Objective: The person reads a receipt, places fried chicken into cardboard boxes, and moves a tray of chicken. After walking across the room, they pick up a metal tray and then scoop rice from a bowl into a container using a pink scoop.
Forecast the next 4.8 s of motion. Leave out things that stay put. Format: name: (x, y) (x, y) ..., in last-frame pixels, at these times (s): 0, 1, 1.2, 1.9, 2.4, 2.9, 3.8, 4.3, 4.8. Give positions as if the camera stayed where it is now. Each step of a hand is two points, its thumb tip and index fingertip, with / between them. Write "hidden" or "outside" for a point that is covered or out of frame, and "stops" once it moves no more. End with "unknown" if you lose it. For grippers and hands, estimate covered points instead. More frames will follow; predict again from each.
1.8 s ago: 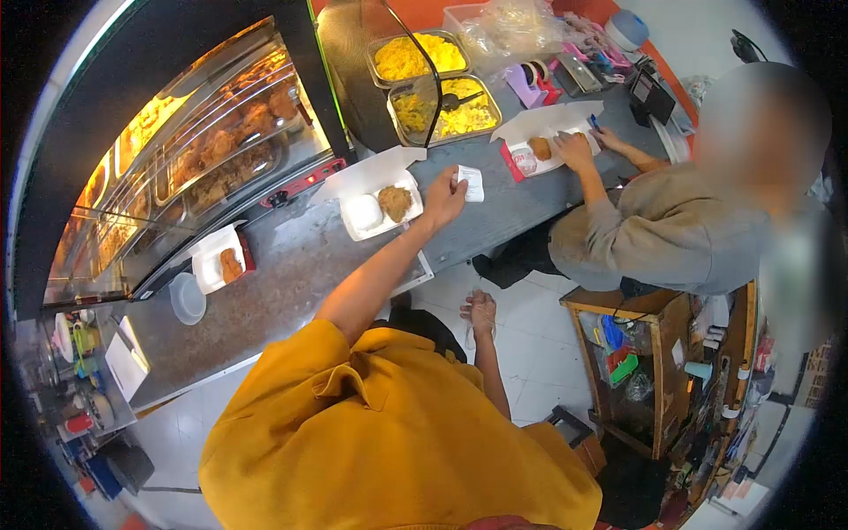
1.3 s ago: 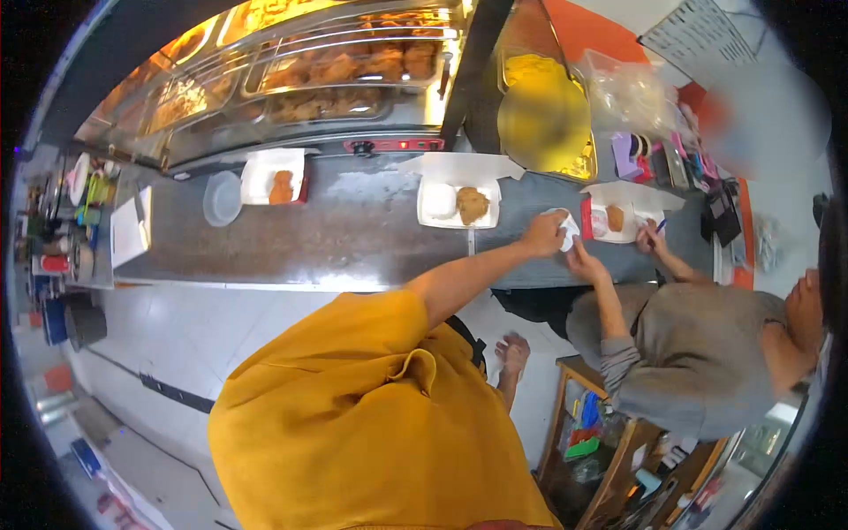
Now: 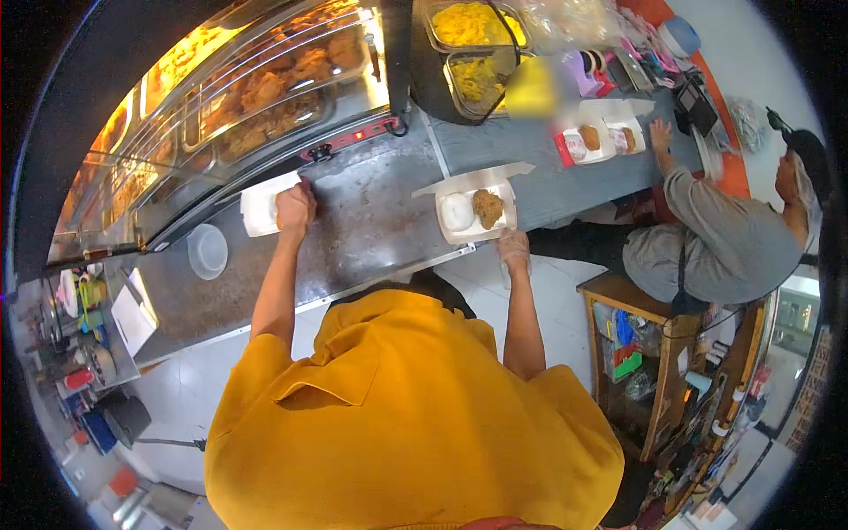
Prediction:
cardboard box with rice and round chicken piece: (474, 208) (490, 210) (502, 204) (530, 188) stops
cardboard box with rice and drumstick: (270, 205) (458, 144) (499, 138) (505, 143) stops
clear plastic glove: hidden hidden hidden hidden hidden hidden (305, 314) (306, 306) (319, 349)
left hand: (308, 190)/(303, 193) (497, 150)/(492, 140) (531, 144)/(526, 135) (480, 212)/(466, 223) (420, 265)/(418, 258) (331, 277)/(330, 271) (282, 285)/(285, 283) (276, 272)/(284, 265) (281, 287)/(283, 286)
right hand: (505, 228)/(505, 235) (516, 230)/(513, 233) (527, 223)/(524, 226) (547, 216)/(533, 216) (413, 229)/(405, 214) (346, 255)/(340, 242) (300, 296)/(318, 274) (313, 310)/(288, 284) (335, 345)/(295, 333)

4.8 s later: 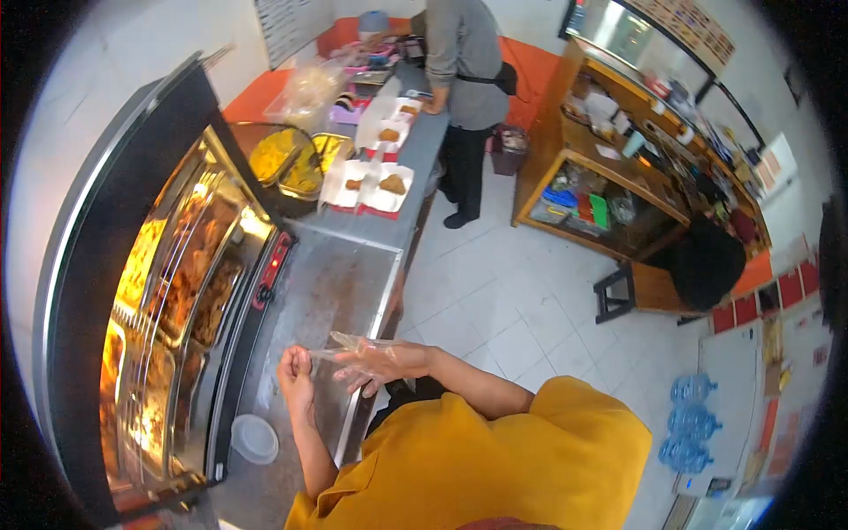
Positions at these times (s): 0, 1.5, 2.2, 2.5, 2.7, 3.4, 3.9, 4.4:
clear plastic glove: (360, 360) outside (173, 485) (175, 477) (177, 470) (160, 477) (157, 485) (157, 485)
left hand: (302, 351)/(303, 352) outside (138, 480)/(137, 479) (148, 469)/(149, 470) (150, 487)/(152, 489) (137, 496)/(139, 501) (156, 497)/(156, 497) outside
right hand: (365, 345)/(333, 362) (351, 481)/(316, 480) (260, 499)/(225, 479) (254, 498)/(220, 474) (250, 496)/(217, 473) (271, 494)/(256, 474) (256, 490)/(244, 473) (287, 455)/(280, 443)

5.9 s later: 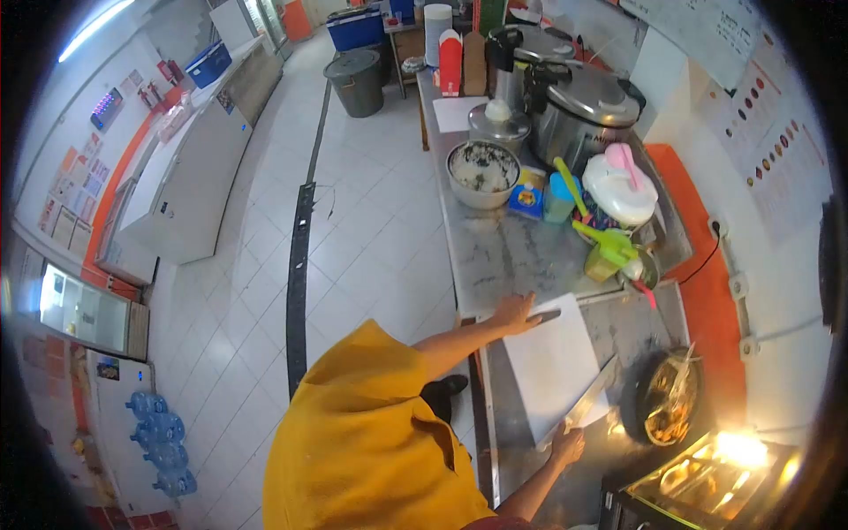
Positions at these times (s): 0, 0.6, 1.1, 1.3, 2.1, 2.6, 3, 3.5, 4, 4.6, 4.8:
white cutting board: (555, 368) (549, 372) (552, 380) (574, 372) (688, 336) (697, 337) (721, 380) (704, 431) (692, 437) stops
white-handled kitchen knife: (583, 401) (577, 418) (579, 455) (614, 441) (678, 365) (679, 434) (649, 457) (581, 482) (644, 441) (674, 421) (661, 428)
left hand: (538, 319)/(531, 297) (537, 314)/(533, 309) (550, 322)/(545, 329) (575, 313)/(570, 320) (704, 289)/(698, 294) (721, 288)/(715, 291) (762, 345)/(754, 346) (736, 436)/(733, 430) (731, 439)/(729, 434) (638, 437)/(645, 420) (592, 467)/(618, 454)
right hand: (563, 424)/(573, 432) (566, 425)/(564, 438) (558, 471)/(551, 475) (584, 468)/(581, 472) (675, 377)/(665, 382) (672, 441)/(662, 442) (632, 481)/(623, 480) (557, 510)/(553, 510) (631, 455)/(626, 459) (653, 436)/(643, 433) (623, 478)/(619, 459)

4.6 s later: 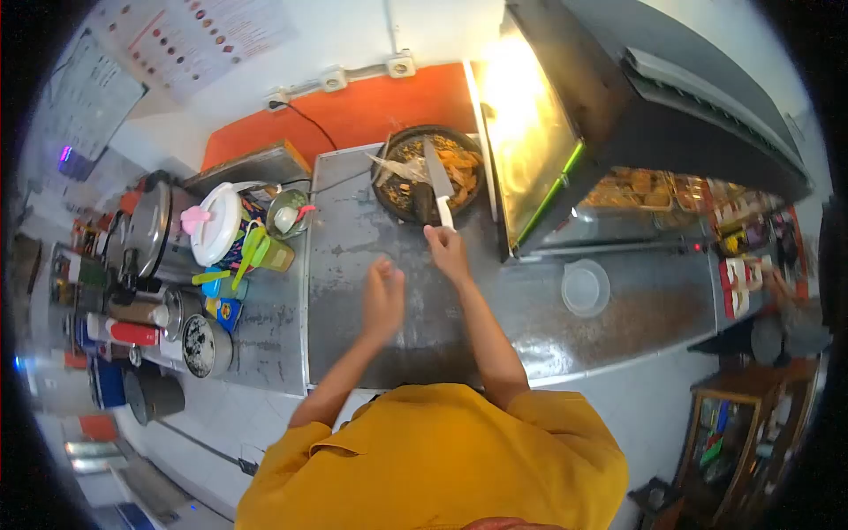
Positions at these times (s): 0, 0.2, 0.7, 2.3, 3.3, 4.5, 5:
white-handled kitchen knife: (439, 184) (444, 201) (444, 201) hidden hidden hidden hidden
left hand: (403, 275)/(391, 259) (439, 322)/(428, 292) (500, 451)/(505, 413) (560, 480)/(556, 478) outside outside outside
right hand: (431, 230)/(431, 237) (461, 286)/(439, 286) (521, 448)/(513, 420) outside outside outside outside

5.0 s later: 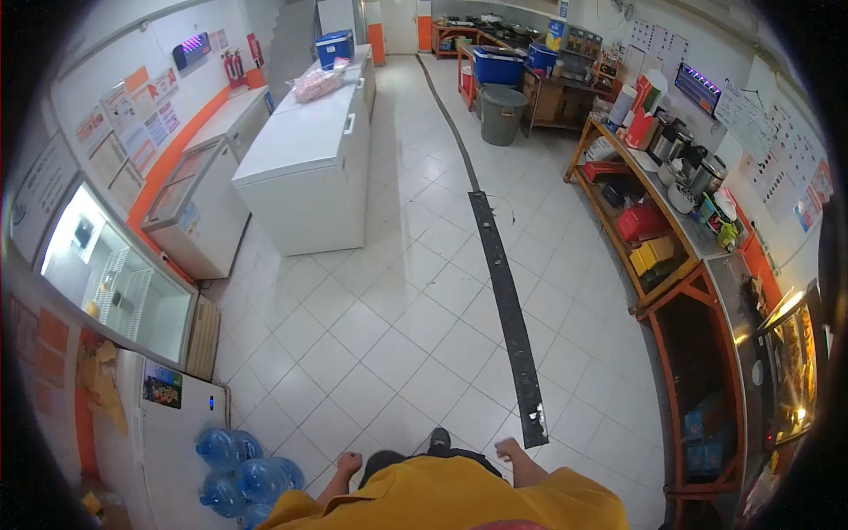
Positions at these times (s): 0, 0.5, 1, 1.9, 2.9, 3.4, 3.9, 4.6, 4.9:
greasy metal tray: hidden hidden (498, 50) (498, 50) (498, 50) (498, 50) (497, 50) (515, 42) (521, 45)
left hand: (360, 454)/(355, 455) (324, 392)/(322, 400) (413, 193)/(411, 198) (405, 153)/(403, 156) (446, 82)/(445, 85) (424, 75)/(423, 78) (417, 78)/(416, 80) (440, 59)/(440, 61) (438, 60)/(437, 62)
right hand: (490, 451)/(493, 449) (491, 331)/(494, 334) (497, 316)/(499, 316) (477, 153)/(479, 156) (476, 76)/(476, 79) (492, 50)/(492, 55) (499, 53)/(501, 57) (513, 44)/(514, 48) (518, 46)/(520, 50)

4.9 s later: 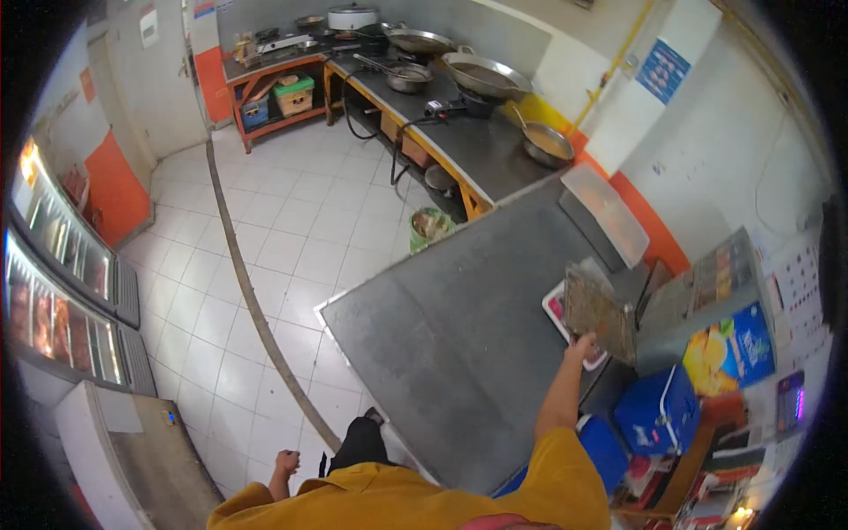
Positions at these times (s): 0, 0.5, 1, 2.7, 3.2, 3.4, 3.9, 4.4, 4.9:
left hand: (298, 452)/(299, 456) (289, 417)/(289, 419) (337, 408)/(337, 412) outside outside outside outside outside outside
right hand: (596, 332)/(592, 336) (582, 321)/(579, 321) (452, 468)/(448, 465) outside outside outside outside outside unknown

